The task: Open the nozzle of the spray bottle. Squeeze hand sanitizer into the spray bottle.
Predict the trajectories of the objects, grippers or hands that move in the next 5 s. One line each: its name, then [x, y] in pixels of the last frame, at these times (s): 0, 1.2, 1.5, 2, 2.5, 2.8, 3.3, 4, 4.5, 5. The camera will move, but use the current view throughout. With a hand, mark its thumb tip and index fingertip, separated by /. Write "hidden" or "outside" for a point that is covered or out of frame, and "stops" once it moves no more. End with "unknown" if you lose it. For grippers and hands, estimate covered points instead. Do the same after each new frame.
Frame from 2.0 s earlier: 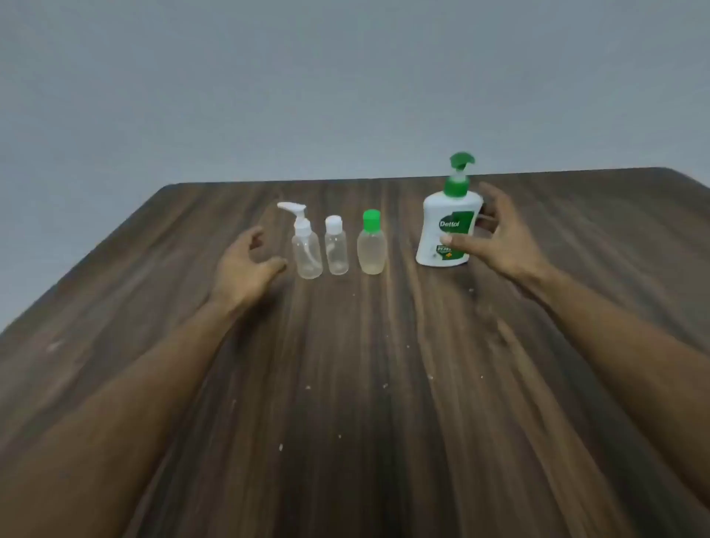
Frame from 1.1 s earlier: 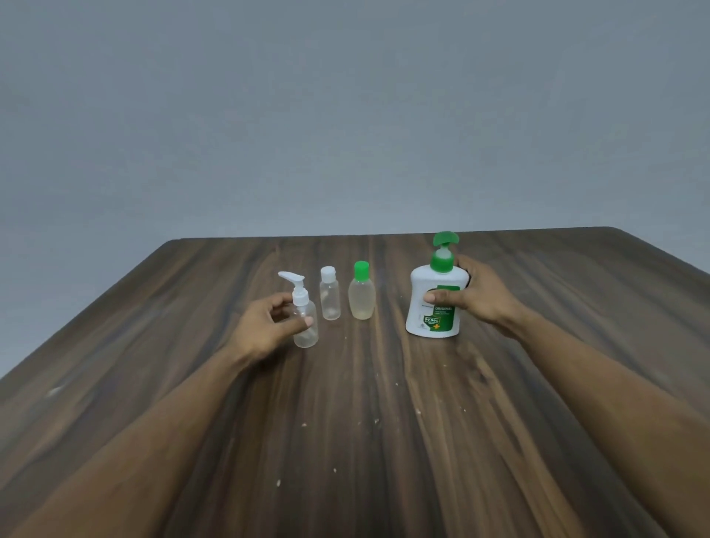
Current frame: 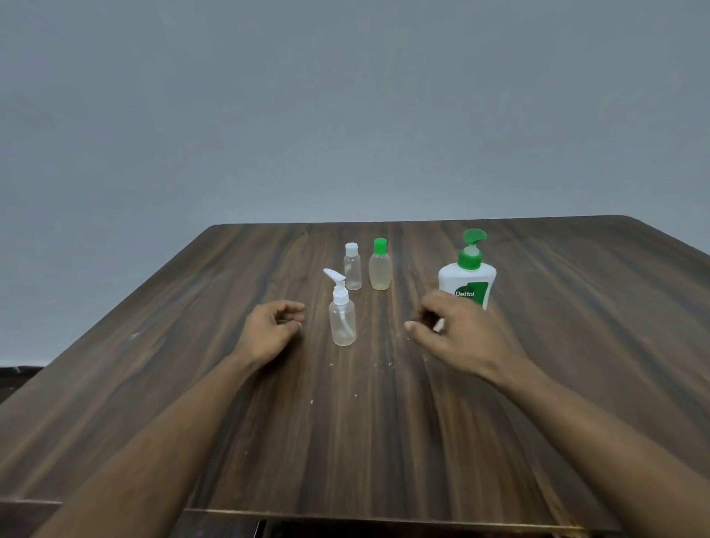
clear plastic spray bottle: [343, 323] [389, 323] [385, 317] [380, 317] [383, 327] [387, 331] [402, 334] [414, 338] [414, 331] [436, 302]
white pump nozzle with tube: [341, 292] [382, 284] [381, 283] [372, 278] [377, 287] [365, 271] [321, 256] [357, 333] [343, 330] [343, 330]
left hand: [292, 327]/[302, 310] [393, 291]/[392, 280] [365, 295]/[375, 285] [388, 278]/[377, 270] [387, 292]/[385, 293] [385, 267]/[371, 277] [336, 247]/[333, 258] [377, 334]/[352, 342] [421, 324]/[419, 316] [457, 292]/[442, 286]
right hand: [408, 322]/[421, 324] [370, 315]/[395, 306] [360, 315]/[378, 308] [356, 313]/[375, 298] [359, 320]/[371, 295] [358, 329]/[394, 321] [375, 332]/[398, 318] [387, 337]/[418, 325] [397, 327]/[413, 317] [509, 254]/[494, 253]

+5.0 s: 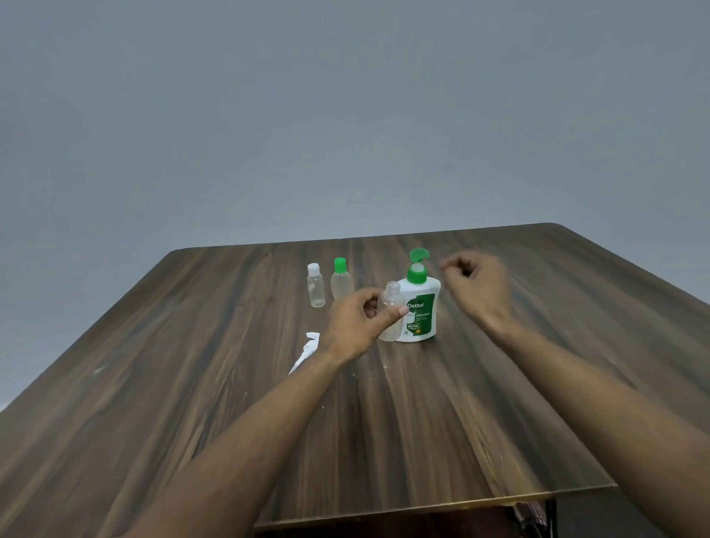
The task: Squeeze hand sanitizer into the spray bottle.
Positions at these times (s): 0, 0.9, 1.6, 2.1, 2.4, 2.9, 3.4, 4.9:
clear plastic spray bottle: [390, 315] [406, 301] [402, 298] stops
left hand: [405, 306]/[394, 301] [423, 286]/[411, 290] [419, 281]/[409, 281] [418, 284]/[411, 284] [419, 286]/[412, 288] [417, 284]/[409, 285] [414, 282]/[410, 284] [411, 286]/[407, 285]
right hand: [448, 269]/[435, 270] [409, 255]/[410, 269] [411, 258]/[409, 280] stops

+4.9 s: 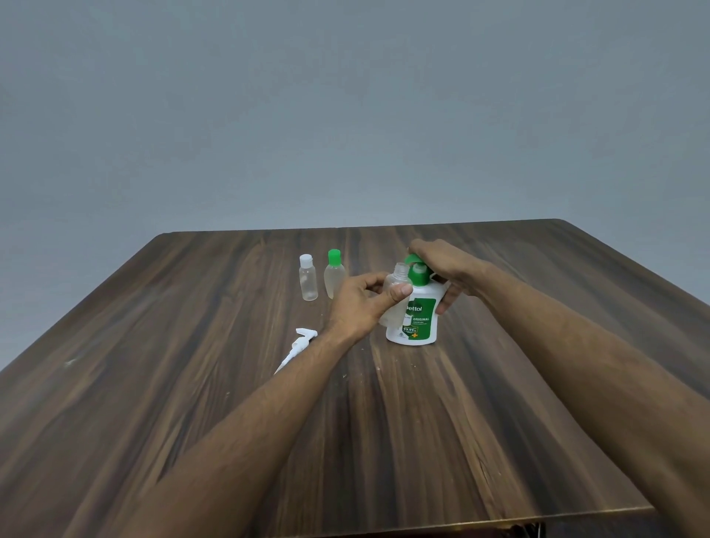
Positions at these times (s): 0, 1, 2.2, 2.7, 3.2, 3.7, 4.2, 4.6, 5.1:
right hand: [412, 253]/[408, 276] [413, 257]/[411, 279] [412, 254]/[410, 279] [410, 253]/[408, 278] [408, 249]/[408, 277] [404, 248]/[406, 277] [401, 244]/[404, 277] [405, 246]/[405, 275] [406, 248]/[408, 278]

